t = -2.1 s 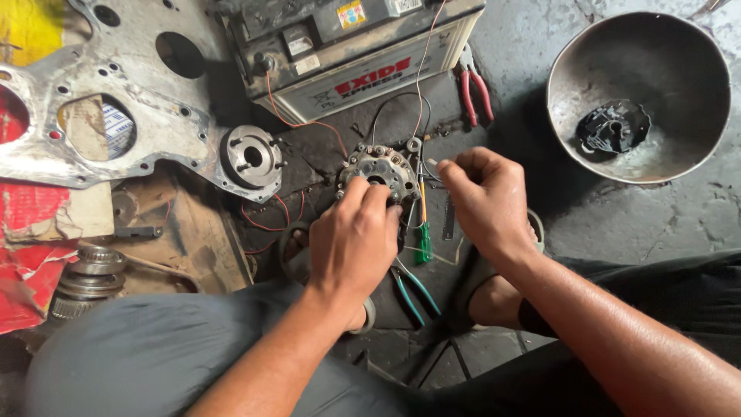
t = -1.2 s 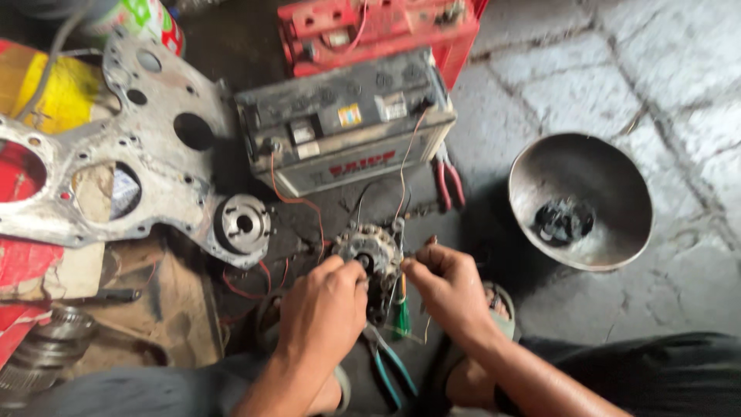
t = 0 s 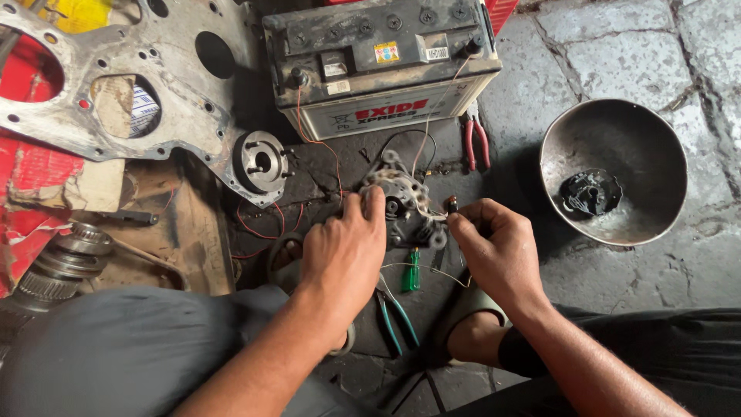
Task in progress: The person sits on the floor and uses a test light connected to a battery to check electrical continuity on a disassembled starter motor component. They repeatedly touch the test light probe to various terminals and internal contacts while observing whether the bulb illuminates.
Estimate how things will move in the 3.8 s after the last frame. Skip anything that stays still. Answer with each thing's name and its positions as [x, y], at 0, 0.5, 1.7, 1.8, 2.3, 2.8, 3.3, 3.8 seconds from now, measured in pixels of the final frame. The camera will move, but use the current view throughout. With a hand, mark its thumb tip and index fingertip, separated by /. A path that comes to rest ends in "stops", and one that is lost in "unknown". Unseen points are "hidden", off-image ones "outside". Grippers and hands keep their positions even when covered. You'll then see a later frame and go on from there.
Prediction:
thin black test light lead: [446, 217] [430, 201] [455, 190] [455, 187] [462, 181] [434, 209] stops
left hand: [361, 239]/[367, 186] [405, 276]/[378, 208] [361, 249]/[348, 193] [345, 240]/[339, 186] [365, 238]/[344, 193] [357, 182]/[357, 173] [371, 186]/[371, 180] [371, 186]/[369, 178]
right hand: [453, 218]/[452, 224] [435, 204]/[438, 214] [463, 190]/[461, 201] [463, 189]/[461, 200] [472, 185]/[468, 199] [443, 208]/[442, 212] [450, 207]/[447, 212] [452, 207]/[448, 213]

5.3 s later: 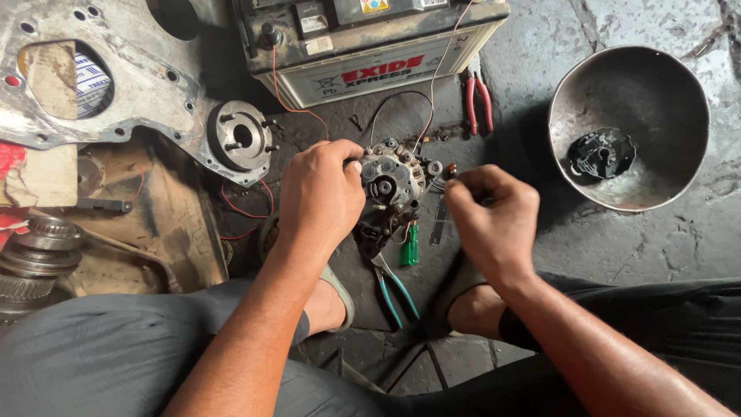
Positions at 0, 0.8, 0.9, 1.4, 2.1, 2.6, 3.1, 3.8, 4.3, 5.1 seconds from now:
long white battery wire: [432, 90] [432, 90] [432, 90] [432, 90] [432, 90] [432, 90] [432, 90] [432, 90] [447, 86] [445, 88]
thin black test light lead: [441, 186] [438, 166] [428, 164] [425, 148] [410, 138] [410, 134] [472, 110] [480, 162] [485, 193] [485, 193]
left hand: [359, 165]/[358, 155] [355, 165]/[360, 154] [351, 165]/[358, 155] [310, 135]/[310, 118] [304, 128]/[301, 105] [309, 129]/[306, 107] [366, 157]/[360, 160] [387, 206]/[396, 195] [399, 216]/[399, 195] [413, 205]/[401, 189]
right hand: [448, 185]/[448, 188] [446, 164]/[445, 172] [443, 164]/[442, 171] [435, 152]/[436, 159] [418, 139]/[419, 141] [410, 134]/[414, 131] [466, 117]/[473, 119] [414, 210]/[421, 198] [400, 207]/[419, 205] [405, 195]/[421, 190]

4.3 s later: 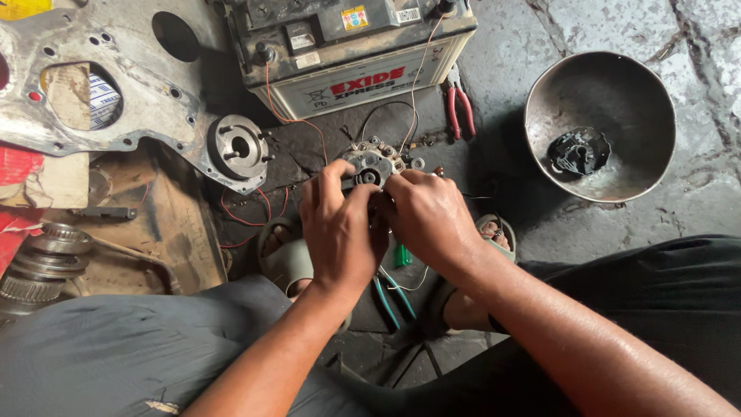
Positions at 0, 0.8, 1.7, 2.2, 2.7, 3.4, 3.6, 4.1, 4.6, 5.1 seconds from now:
left hand: [377, 211]/[375, 191] [390, 201]/[379, 187] [395, 195]/[378, 187] [395, 198]/[377, 180] [397, 194]/[380, 187] [389, 200]/[380, 189] [388, 202]/[376, 194] [388, 206]/[379, 205] [399, 222]/[389, 219] [371, 221]/[368, 217]
right hand: [378, 202]/[395, 200] [382, 192]/[396, 188] [397, 200]/[407, 189] [400, 203]/[393, 207] [400, 197]/[406, 192] [390, 198]/[395, 194] [391, 199]/[373, 193] [390, 196]/[373, 185] [412, 182]/[411, 166] [388, 200]/[376, 190]

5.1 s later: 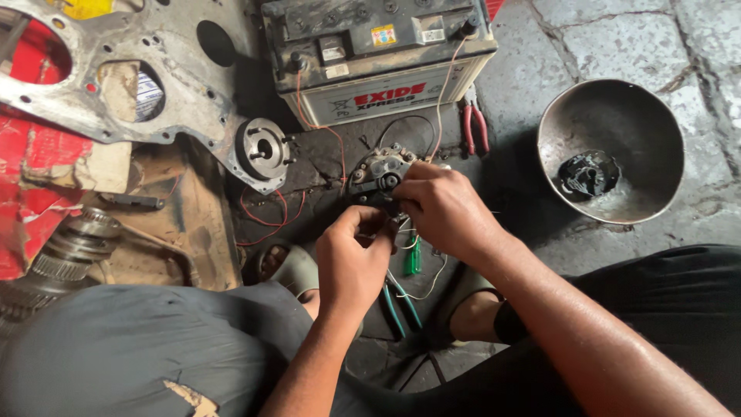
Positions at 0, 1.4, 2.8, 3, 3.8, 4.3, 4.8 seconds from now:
long white battery wire: [439, 114] [438, 109] [468, 110] [477, 109] [466, 118] [463, 130] [450, 135]
left hand: [390, 224]/[387, 220] [420, 195]/[394, 184] [383, 214]/[389, 190] [393, 212]/[391, 196] [393, 213]/[398, 195] stops
right hand: [407, 205]/[396, 195] [431, 158]/[432, 176] [443, 131]/[437, 145] [449, 127]/[442, 140] [451, 135]/[445, 146] [419, 170]/[416, 166] [417, 207]/[416, 193]

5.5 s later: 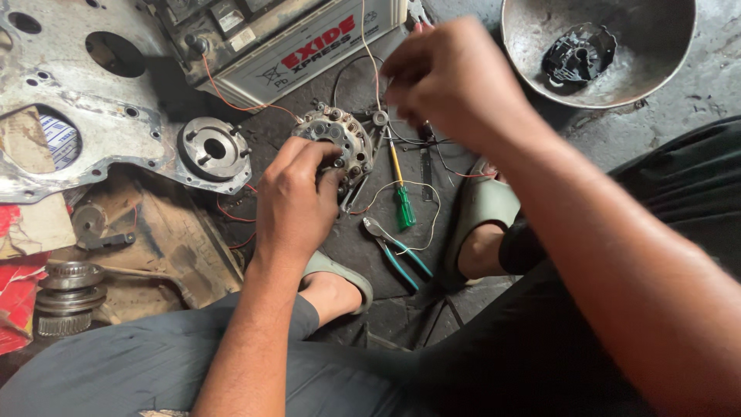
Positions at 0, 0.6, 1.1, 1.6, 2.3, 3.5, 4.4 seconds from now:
long white battery wire: [374, 64] [406, 45] [411, 20] [395, 48] [381, 41] [363, 55] [399, 68]
short white wire: [438, 208] [437, 208] [427, 173] [450, 164] [428, 154] [430, 259] [408, 242]
left hand: [342, 172]/[338, 146] [405, 265]/[401, 245] [422, 181]/[416, 170] [437, 137]/[435, 108] [410, 110]/[352, 66] [425, 220]/[413, 205] [287, 149]/[280, 141]
right hand: [389, 98]/[379, 76] [425, 38]/[421, 16] [431, 51]/[417, 35] [452, 62]/[427, 57] [466, 49]/[450, 19] [394, 140]/[381, 118] outside

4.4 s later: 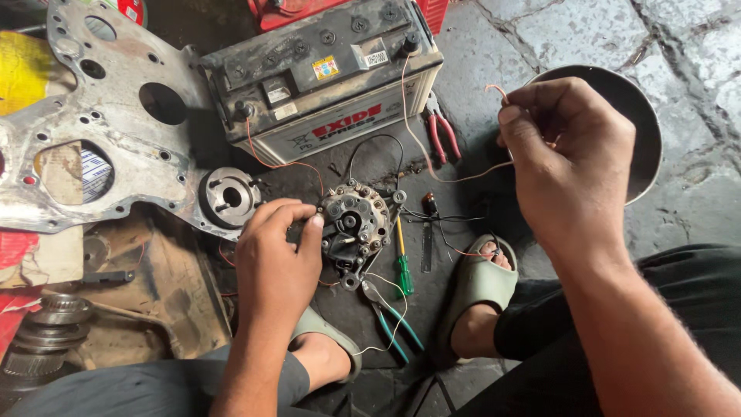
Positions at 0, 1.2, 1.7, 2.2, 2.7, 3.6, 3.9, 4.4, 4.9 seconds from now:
long white battery wire: [434, 174] [414, 156] [406, 157] [405, 156] [409, 160] stops
left hand: [317, 220]/[310, 211] [364, 246]/[360, 226] [355, 246]/[358, 229] [354, 250]/[356, 230] [354, 248]/[354, 232] [350, 248]/[355, 232] [351, 247]/[357, 229] [348, 246]/[353, 217] [346, 245]/[354, 224]
right hand: [507, 107]/[509, 102] [419, 199]/[423, 190] [390, 228]/[391, 220] [383, 225]/[384, 218] [380, 230]/[381, 220] [364, 253]/[361, 244] [369, 246]/[365, 241] [380, 242]/[372, 242] [382, 237]/[373, 238]

